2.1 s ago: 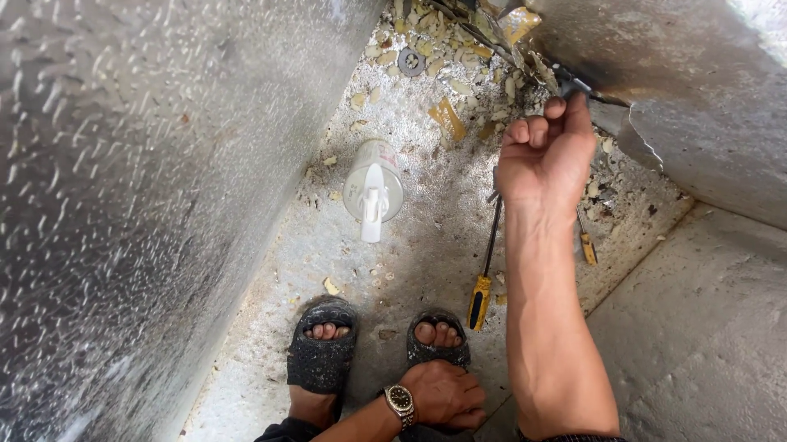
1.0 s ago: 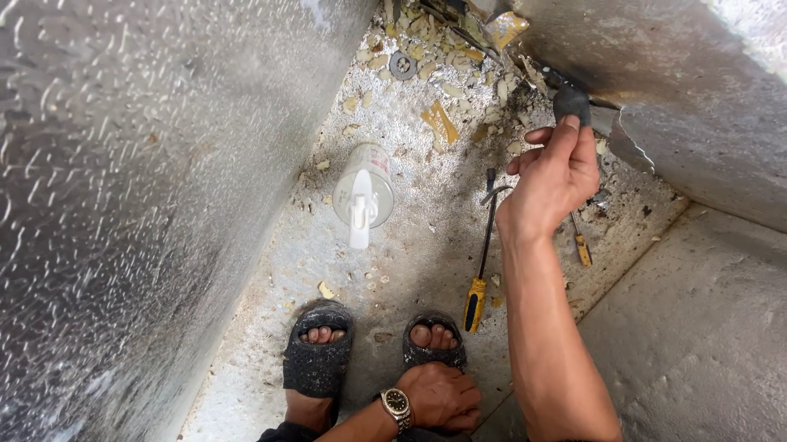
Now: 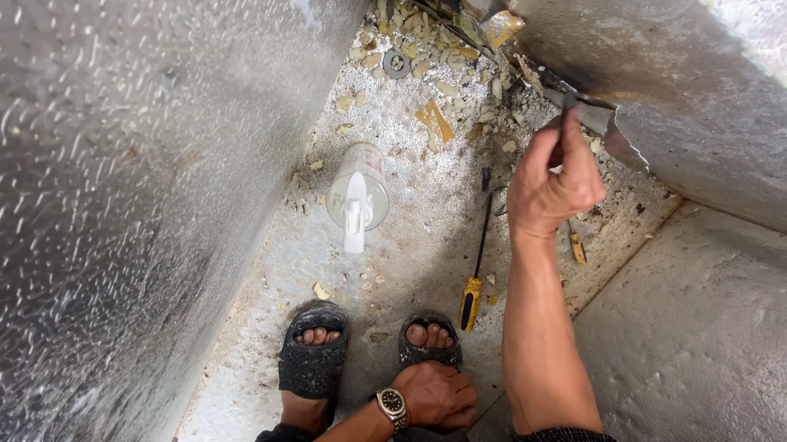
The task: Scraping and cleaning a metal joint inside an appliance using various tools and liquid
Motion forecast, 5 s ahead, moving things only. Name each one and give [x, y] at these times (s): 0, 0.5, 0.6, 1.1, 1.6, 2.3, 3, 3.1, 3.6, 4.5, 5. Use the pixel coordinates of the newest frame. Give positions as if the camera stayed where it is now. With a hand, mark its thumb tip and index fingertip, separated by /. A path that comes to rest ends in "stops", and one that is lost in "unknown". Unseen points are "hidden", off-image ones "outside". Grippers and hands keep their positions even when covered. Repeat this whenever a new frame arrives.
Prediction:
spray bottle with yellow liquid: [358, 195] [358, 195] [358, 195] [358, 195] [393, 190] [499, 195] [506, 189] stops
dark piece of sandpaper: [567, 110] [528, 121] [522, 156] [579, 172] stops
left hand: [476, 407]/[461, 400] [475, 405]/[460, 399] [475, 404]/[460, 399] [423, 282]/[420, 296] [474, 392]/[464, 375] [477, 406]/[464, 396] [477, 400]/[465, 396] stops
right hand: [566, 124]/[563, 112] [525, 130]/[529, 113] [516, 165]/[519, 149] [437, 238]/[489, 170] [376, 200]/[409, 148] [529, 158]/[540, 145] [537, 151]/[547, 136] [537, 153]/[545, 138] [543, 153]/[547, 143] [546, 154]/[552, 133] [543, 154]/[549, 133]

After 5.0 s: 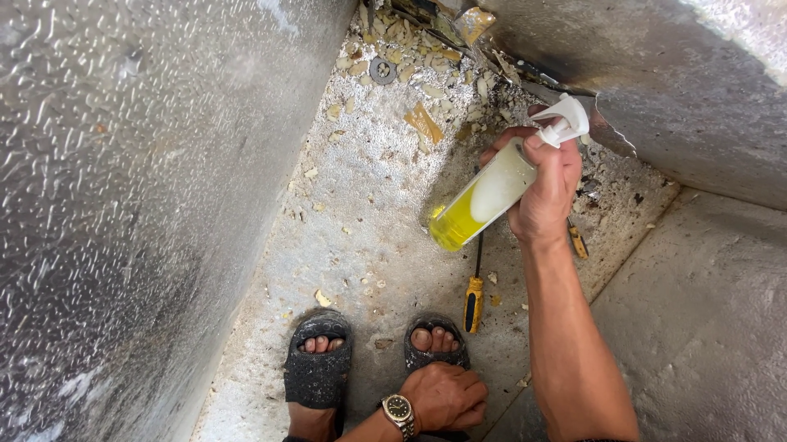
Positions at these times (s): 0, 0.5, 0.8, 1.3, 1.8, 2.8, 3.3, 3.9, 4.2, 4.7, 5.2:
spray bottle with yellow liquid: [498, 185] [495, 188] [490, 185] [469, 172] [466, 173] [473, 175] [475, 176] [476, 175] [478, 197] [482, 166] [482, 184]
left hand: [485, 402]/[471, 399] [484, 402]/[471, 398] [483, 401]/[471, 398] [483, 403]/[471, 397] [483, 406]/[470, 398] [481, 402]/[469, 399] [482, 402]/[469, 398] [482, 402]/[470, 398] [479, 396]/[474, 389] [453, 210]/[444, 206] [456, 112]/[460, 111]
right hand: [526, 144]/[531, 124] [524, 146]/[529, 125] [526, 143]/[523, 123] [522, 138]/[511, 119] [525, 136]/[509, 121] [530, 138]/[517, 124] [531, 139]/[524, 114] [529, 141]/[523, 113] [524, 161]/[523, 132] [529, 125]/[494, 121] [517, 141]/[509, 129]

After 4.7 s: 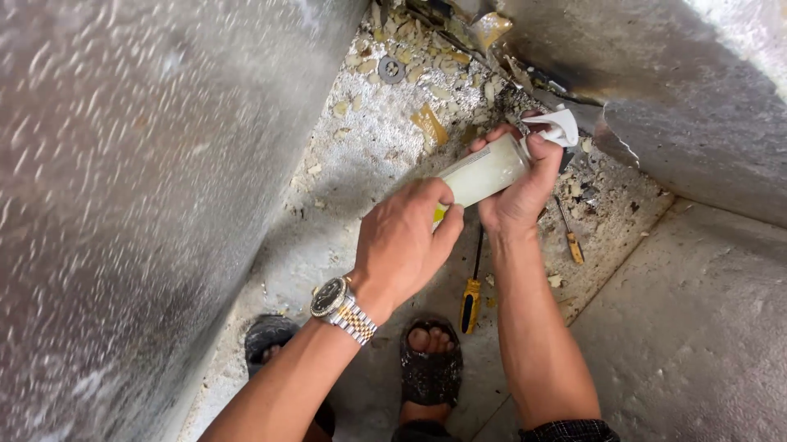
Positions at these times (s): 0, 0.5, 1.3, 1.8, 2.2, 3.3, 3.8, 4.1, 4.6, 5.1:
spray bottle with yellow liquid: [488, 169] [488, 187] [504, 182] [516, 173] [516, 167] [519, 174] [520, 174] [521, 175] [520, 187] [519, 202]
left hand: [461, 213]/[451, 208] [467, 115]/[470, 114] [499, 131]/[508, 120] [508, 122]/[510, 129] [508, 123]/[513, 128] [508, 122]/[513, 127] [504, 124]/[513, 123] [506, 123]/[514, 122] [510, 123]/[529, 107] [523, 111]/[530, 129]
right hand: [538, 132]/[503, 127] [526, 148]/[518, 135] [535, 154]/[536, 137] [538, 146]/[536, 129] [534, 145]/[528, 121] [541, 149]/[535, 119] [542, 149]/[545, 126] [543, 150]/[545, 128] [544, 164]/[545, 136] [551, 172]/[556, 148]

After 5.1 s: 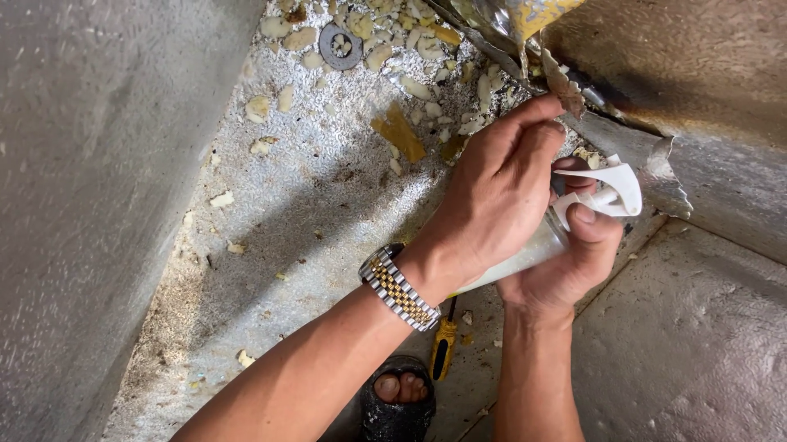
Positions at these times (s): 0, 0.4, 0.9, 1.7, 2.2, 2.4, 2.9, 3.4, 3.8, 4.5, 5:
spray bottle with yellow liquid: [530, 250] [524, 249] [525, 250] [524, 252] [523, 248] [527, 248] [531, 251] [539, 252] [547, 252] [589, 207] [591, 209]
left hand: [553, 131]/[560, 158] [541, 129]/[565, 137] [555, 133]/[545, 156] [552, 135]/[566, 154] [529, 124]/[563, 120] [527, 128]/[564, 117] [548, 135]/[530, 158] [547, 134]/[555, 160] [553, 147]/[569, 157] [563, 180]/[567, 123] [561, 184]/[565, 118]
right hand: [577, 214]/[584, 180] [577, 213]/[587, 178] [574, 216]/[586, 181] [577, 218]/[580, 192] [577, 220]/[578, 191] [577, 221]/[577, 189] [578, 218]/[576, 194] [577, 219]/[581, 186] [576, 221]/[579, 185] [559, 227]/[554, 204] [576, 227]/[571, 198]

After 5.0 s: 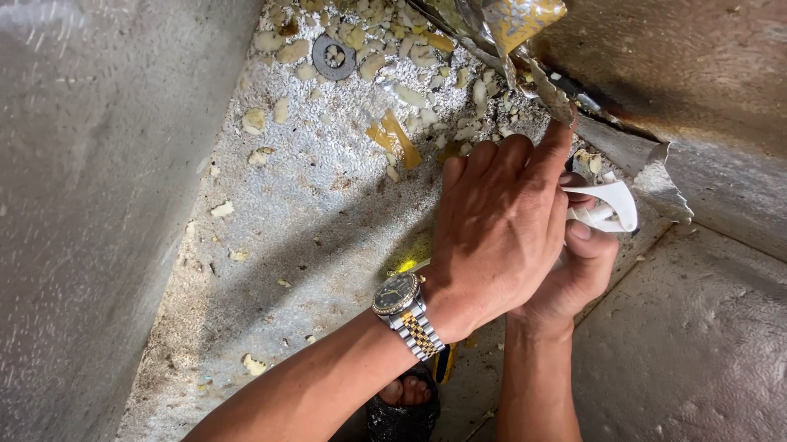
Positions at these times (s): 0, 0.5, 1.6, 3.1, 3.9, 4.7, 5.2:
spray bottle with yellow liquid: [590, 214] [564, 247] [557, 246] [559, 246] [554, 250] [556, 252] [671, 363]
left hand: [557, 190]/[561, 123] [555, 190]/[571, 113] [553, 183]/[561, 124] [559, 178]/[574, 103] [553, 181]/[570, 103] [556, 181]/[575, 107] [546, 187]/[567, 106]
right hand: [575, 232]/[570, 203] [578, 230]/[572, 199] [571, 213]/[576, 178] [575, 204]/[573, 180] [569, 210]/[569, 182] [570, 214]/[569, 170] [708, 374]/[752, 321]

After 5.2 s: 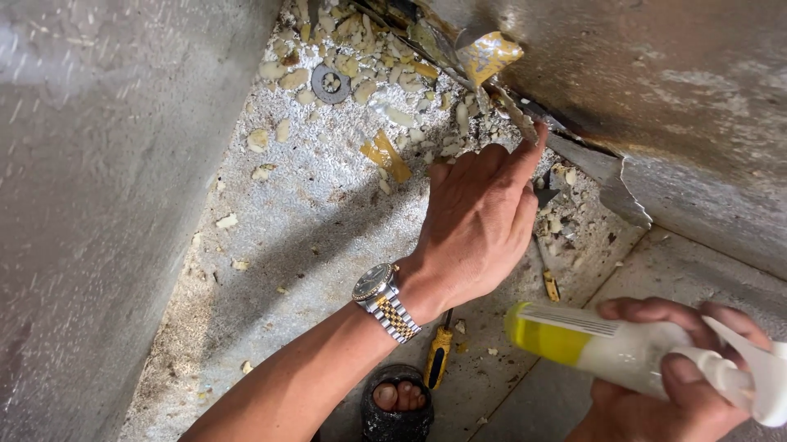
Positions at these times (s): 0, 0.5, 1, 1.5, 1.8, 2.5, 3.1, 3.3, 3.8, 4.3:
spray bottle with yellow liquid: [639, 354] [648, 326] [651, 320] [643, 314] [643, 312] stops
left hand: [524, 196]/[539, 126] [541, 185]/[539, 121] [507, 142]/[545, 135] [489, 133]/[537, 123] [477, 140]/[528, 131] [523, 197]/[532, 157] [501, 132]/[544, 126] [502, 132]/[546, 127] [498, 125]/[546, 129] [492, 137]/[536, 129]
right hand: [670, 360]/[708, 313] [709, 349]/[743, 336] [719, 345]/[742, 328] [728, 340]/[719, 328] [725, 336]/[748, 316] [724, 339]/[748, 318] [725, 336]/[751, 314] [725, 337]/[748, 317] [725, 335]/[756, 314] [724, 336]/[757, 316]

